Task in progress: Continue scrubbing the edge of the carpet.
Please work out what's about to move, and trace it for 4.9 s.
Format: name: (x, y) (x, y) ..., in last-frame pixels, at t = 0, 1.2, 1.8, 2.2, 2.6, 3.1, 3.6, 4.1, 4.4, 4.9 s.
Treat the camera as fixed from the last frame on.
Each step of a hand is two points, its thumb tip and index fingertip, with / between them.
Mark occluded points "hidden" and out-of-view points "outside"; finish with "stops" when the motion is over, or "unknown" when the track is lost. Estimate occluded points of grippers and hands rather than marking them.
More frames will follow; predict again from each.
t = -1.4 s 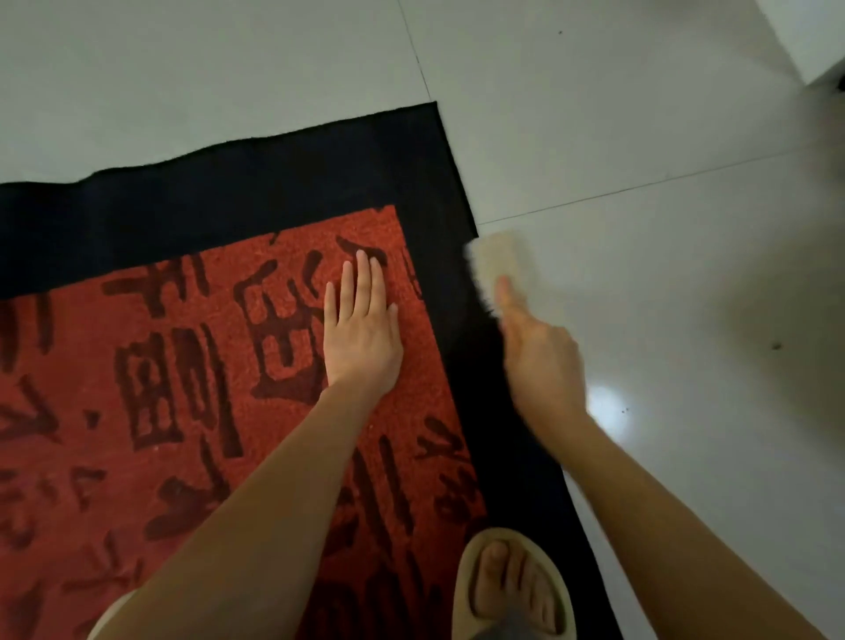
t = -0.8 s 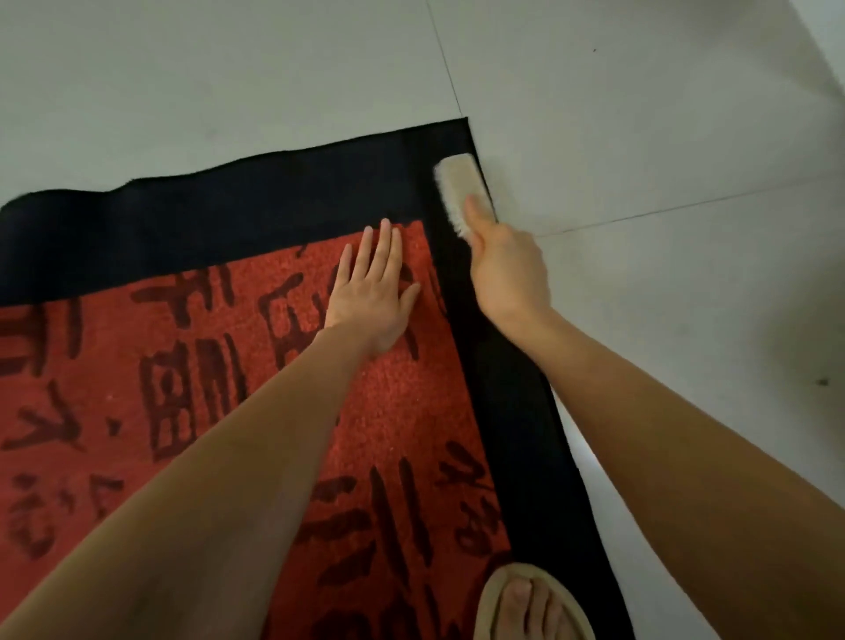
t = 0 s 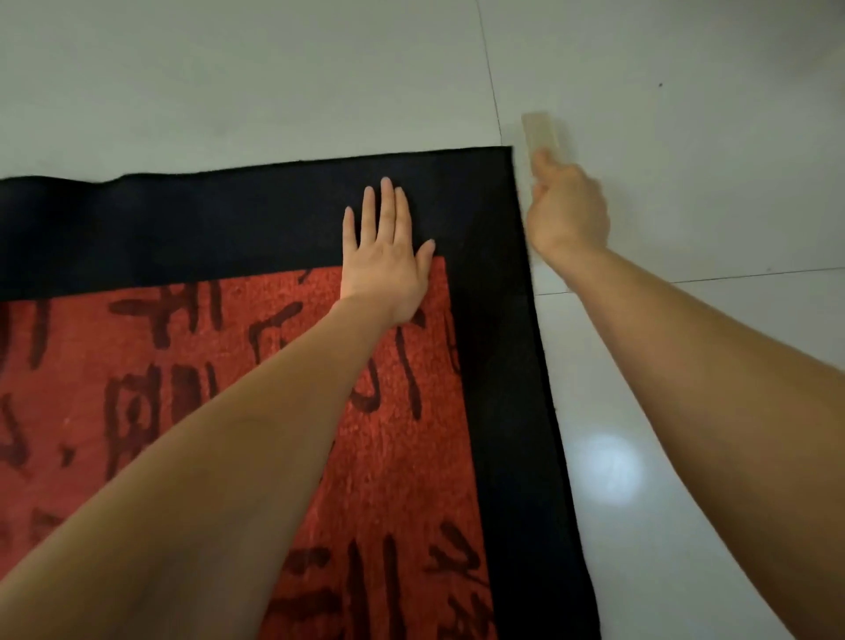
cream scrubbing brush: (543, 152) (495, 301) (466, 270) (480, 104) (449, 186) (367, 200) (228, 206) (33, 222) outside outside
left hand: (425, 238)/(392, 189) (425, 274)/(422, 227) (418, 250)/(412, 197) (420, 236)/(409, 187) (420, 240)/(407, 193) (279, 278)/(250, 227) (172, 299)/(117, 239) (88, 338)/outside outside outside
right hand: (544, 186)/(530, 146) (529, 318)/(503, 277) (501, 286)/(475, 253) (500, 143)/(484, 118) (476, 203)/(462, 167) (388, 229)/(366, 199) (256, 226)/(229, 199) (76, 238)/(49, 217) (10, 220)/outside outside

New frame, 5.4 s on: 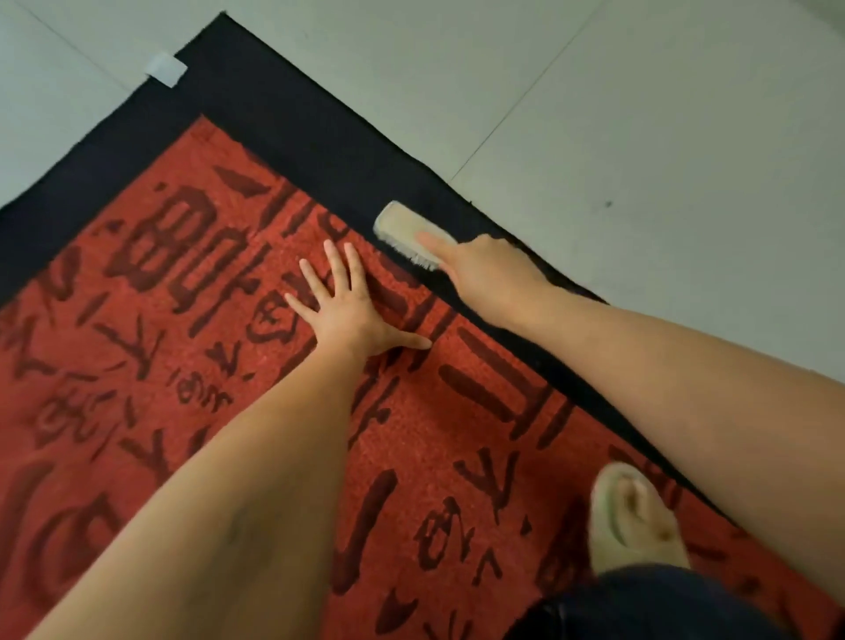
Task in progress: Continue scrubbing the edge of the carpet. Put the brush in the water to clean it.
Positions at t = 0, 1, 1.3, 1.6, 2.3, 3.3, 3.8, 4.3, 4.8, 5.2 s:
cream scrubbing brush: (417, 239) (233, 62) (285, 13) (252, 152) hidden hidden hidden hidden hidden hidden
left hand: (439, 346)/(348, 243) (328, 231)/(214, 163) (325, 230)/(215, 160) (213, 227)/(170, 192) unknown
right hand: (456, 254)/(417, 217) (259, 81)/(229, 57) (320, 47)/(297, 21) (275, 153)/(260, 148) unknown

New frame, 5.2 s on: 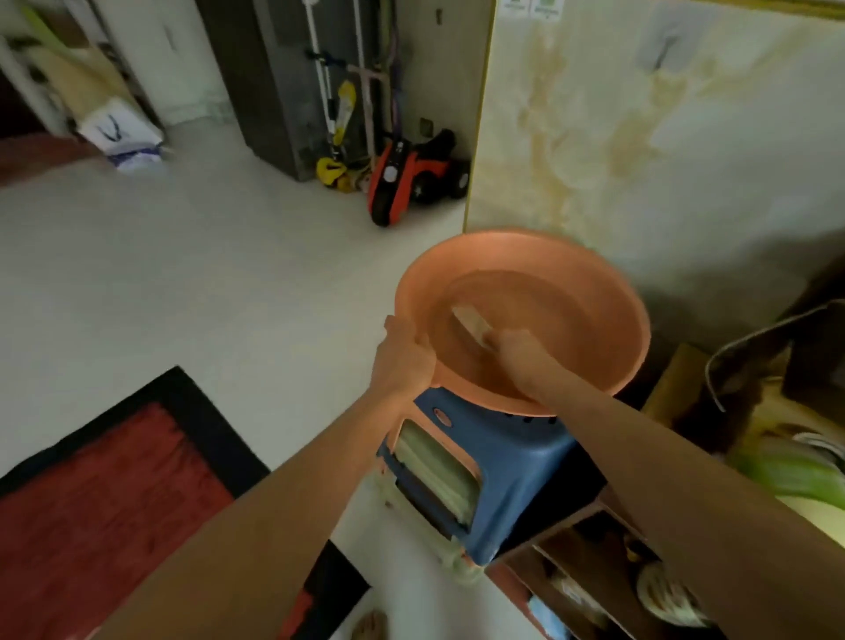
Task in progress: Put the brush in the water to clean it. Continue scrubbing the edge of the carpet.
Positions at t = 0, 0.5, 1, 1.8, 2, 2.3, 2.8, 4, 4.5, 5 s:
cream scrubbing brush: (477, 327) (486, 300) (525, 325) (195, 638) outside outside outside outside outside outside
left hand: (424, 331)/(405, 323) (431, 348)/(413, 348) (440, 361)/(431, 363) outside outside outside outside outside outside outside
right hand: (493, 345)/(489, 347) (524, 319)/(497, 308) (547, 340)/(545, 355) (225, 634)/(220, 622) outside outside outside outside outside outside

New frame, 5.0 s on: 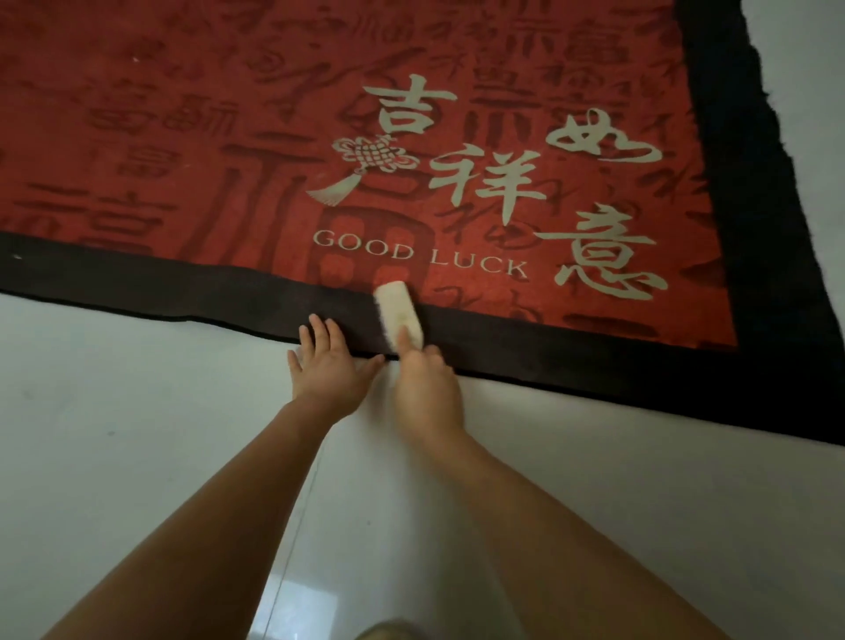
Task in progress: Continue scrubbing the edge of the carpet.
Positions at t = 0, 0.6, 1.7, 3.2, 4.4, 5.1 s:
cream scrubbing brush: (401, 322) (341, 324) (301, 279) (357, 310) (366, 319) (396, 302)
left hand: (373, 354)/(325, 316) (312, 341)/(278, 314) (378, 347)/(267, 312) (388, 351)/(272, 307) stops
right hand: (409, 360)/(405, 325) (370, 375)/(343, 324) (334, 305)/(299, 273) (412, 307)/(346, 296) (424, 318)/(360, 311) (445, 289)/(392, 287)

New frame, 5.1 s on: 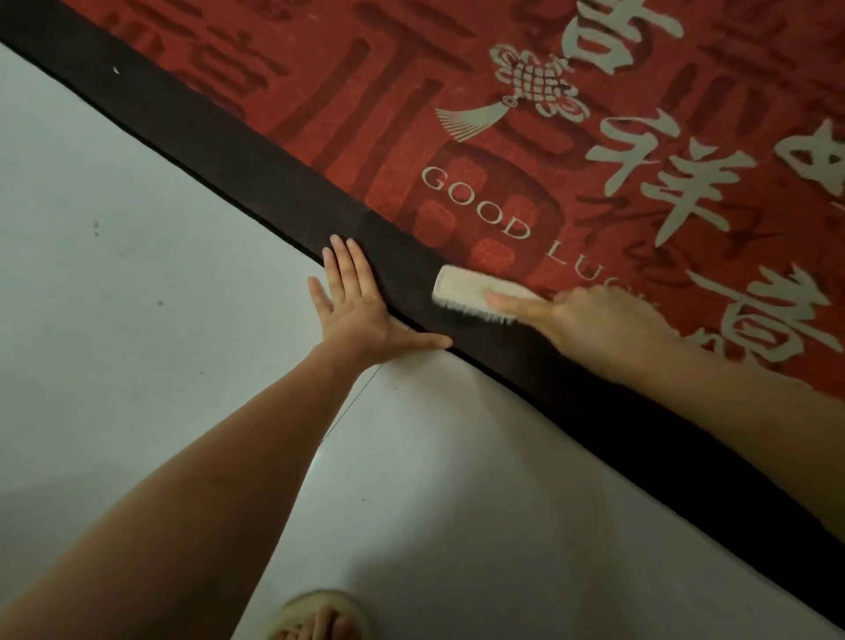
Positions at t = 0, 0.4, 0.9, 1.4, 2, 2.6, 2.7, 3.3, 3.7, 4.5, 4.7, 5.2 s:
cream scrubbing brush: (483, 296) (529, 276) (365, 243) (357, 247) (390, 286) (418, 319) (378, 284) (379, 278) (352, 249) (357, 234) (420, 296) (474, 292)
left hand: (457, 343)/(351, 239) (450, 345)/(348, 240) (426, 330)/(343, 239) (408, 321)/(333, 247) (431, 327)/(329, 248) (438, 332)/(321, 255) (430, 329)/(320, 255) (434, 330)/(322, 253) (425, 323)/(315, 242) (363, 268)/(312, 212) (401, 275)/(321, 217) (494, 335)/(398, 246)
right hand: (546, 306)/(486, 278) (567, 309)/(525, 267) (398, 276)/(365, 238) (388, 277)/(358, 233) (430, 317)/(388, 274) (467, 343)/(415, 300) (415, 309)/(378, 277) (416, 307)/(380, 269) (389, 272)/(352, 240) (390, 260)/(354, 222) (457, 331)/(415, 285) (503, 332)/(478, 273)

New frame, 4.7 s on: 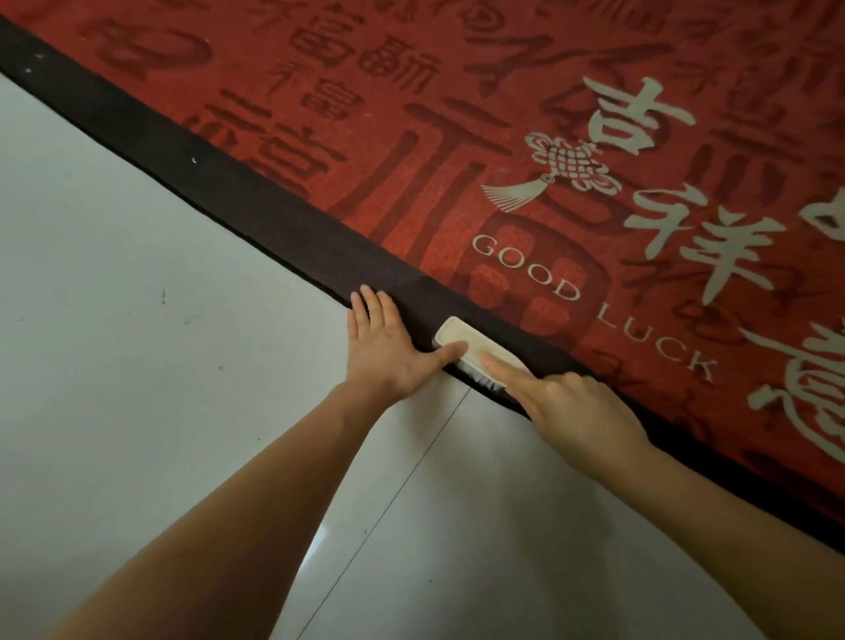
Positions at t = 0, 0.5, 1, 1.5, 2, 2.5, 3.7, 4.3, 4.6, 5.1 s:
cream scrubbing brush: (481, 356) (536, 352) (531, 354) (578, 385) (595, 399) (678, 444) (689, 450) (775, 500) outside (828, 524)
left hand: (461, 336)/(378, 283) (555, 395)/(453, 308) (544, 408)/(454, 309) (588, 434)/(507, 330) (614, 433)/(514, 339) (650, 463)/(524, 343) (694, 577)/(749, 539) (742, 614)/(797, 577) outside/(840, 611) outside
right hand: (520, 392)/(477, 346) (569, 391)/(540, 333) (556, 400)/(532, 346) (599, 426)/(573, 370) (616, 423)/(626, 407) (682, 447)/(734, 498) (701, 451)/(755, 490) (785, 507)/outside outside (827, 533)/outside

